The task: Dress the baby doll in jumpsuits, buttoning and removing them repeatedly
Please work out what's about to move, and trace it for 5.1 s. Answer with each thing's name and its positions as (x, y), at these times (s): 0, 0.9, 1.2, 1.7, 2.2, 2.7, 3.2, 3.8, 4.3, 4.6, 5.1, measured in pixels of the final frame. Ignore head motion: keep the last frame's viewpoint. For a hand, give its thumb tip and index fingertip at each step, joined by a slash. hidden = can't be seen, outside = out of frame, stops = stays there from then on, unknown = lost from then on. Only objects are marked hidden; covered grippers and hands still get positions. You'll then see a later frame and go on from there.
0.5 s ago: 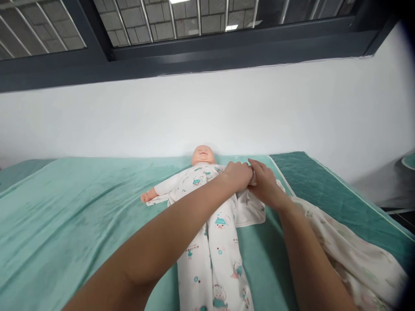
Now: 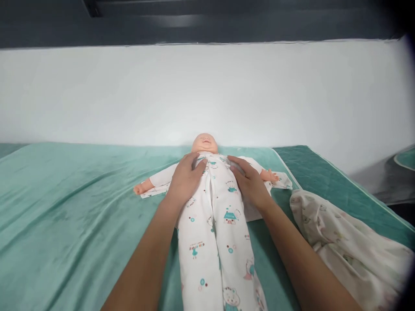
white baby pants with teal print: (214, 229) (220, 250) (222, 258) (222, 260) (222, 261) (218, 265) (216, 265) (224, 267) (220, 279) (220, 265) (220, 272)
left hand: (205, 160)/(203, 155) (220, 165)/(217, 181) (219, 168)/(217, 182) (209, 177)/(208, 189) (189, 197)/(195, 200) (183, 210)/(190, 215) (182, 206)/(188, 215) (196, 287)/(194, 278) (205, 286)/(197, 279) (206, 264)/(199, 261) outside
right hand: (232, 169)/(226, 159) (213, 192)/(225, 180) (211, 196)/(218, 184) (253, 191)/(255, 209) unknown

